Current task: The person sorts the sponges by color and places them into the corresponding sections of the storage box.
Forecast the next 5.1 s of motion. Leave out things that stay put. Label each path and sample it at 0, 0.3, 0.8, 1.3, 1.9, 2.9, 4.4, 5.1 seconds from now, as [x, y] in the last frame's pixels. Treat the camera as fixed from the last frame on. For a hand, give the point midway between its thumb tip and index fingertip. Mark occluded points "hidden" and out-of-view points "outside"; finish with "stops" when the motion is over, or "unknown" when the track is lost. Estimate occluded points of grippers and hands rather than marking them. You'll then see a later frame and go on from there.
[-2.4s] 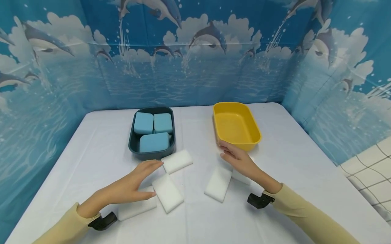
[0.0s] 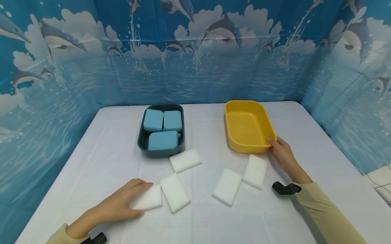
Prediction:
white sponge: [144, 199] [142, 199] [140, 188] [151, 175] [177, 159] [193, 147] [218, 132] [229, 129]
left hand: [155, 198] [152, 197] [150, 187] [161, 175] [186, 160] [201, 147] [225, 133] [234, 129]

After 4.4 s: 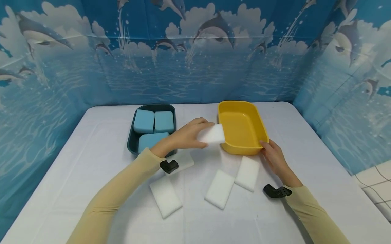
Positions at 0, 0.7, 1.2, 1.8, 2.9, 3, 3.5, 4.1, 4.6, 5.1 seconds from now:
white sponge: [211, 134] [221, 130] [231, 126] [238, 124] [243, 122] [242, 122] [237, 130] stops
left hand: [218, 134] [227, 130] [236, 126] [242, 123] [249, 122] [249, 122] [249, 122] [245, 123] [239, 124] [234, 125]

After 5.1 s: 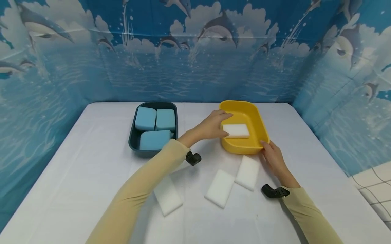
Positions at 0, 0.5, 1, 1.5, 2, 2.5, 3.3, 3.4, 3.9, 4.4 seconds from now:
left hand: [237, 125] [226, 132] [212, 141] [196, 150] [184, 165] [176, 186] [174, 192] [174, 192] [174, 193] [177, 193]

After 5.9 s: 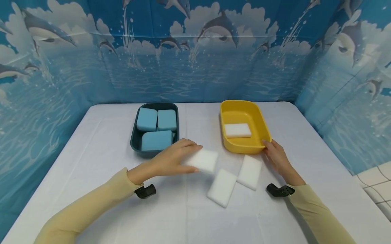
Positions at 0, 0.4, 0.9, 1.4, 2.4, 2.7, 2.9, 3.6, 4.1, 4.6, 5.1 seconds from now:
white sponge: [200, 159] [204, 155] [212, 153] [218, 148] [229, 136] [233, 135] [236, 134] [244, 133] [249, 131] [251, 134] [246, 140]
left hand: [206, 159] [210, 155] [216, 152] [222, 148] [233, 136] [237, 134] [239, 133] [246, 132] [250, 131] [253, 129] [250, 130]

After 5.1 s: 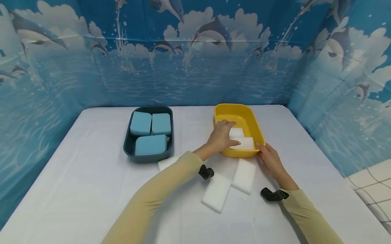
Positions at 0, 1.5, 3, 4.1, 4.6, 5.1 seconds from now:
white sponge: [167, 163] [167, 163] [175, 165] [176, 165] [178, 166] [183, 162]
left hand: [244, 133] [209, 150] [192, 161] [191, 162] [195, 162] [201, 157]

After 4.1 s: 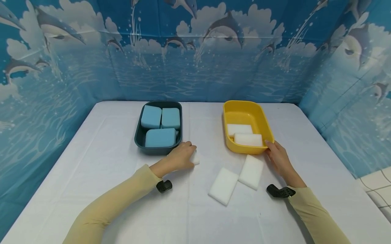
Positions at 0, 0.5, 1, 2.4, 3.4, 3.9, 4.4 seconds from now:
white sponge: [185, 159] [187, 160] [192, 156] [222, 137] [235, 127] [236, 125] [239, 122]
left hand: [200, 157] [204, 157] [209, 153] [236, 136] [250, 128] [254, 125] [258, 121]

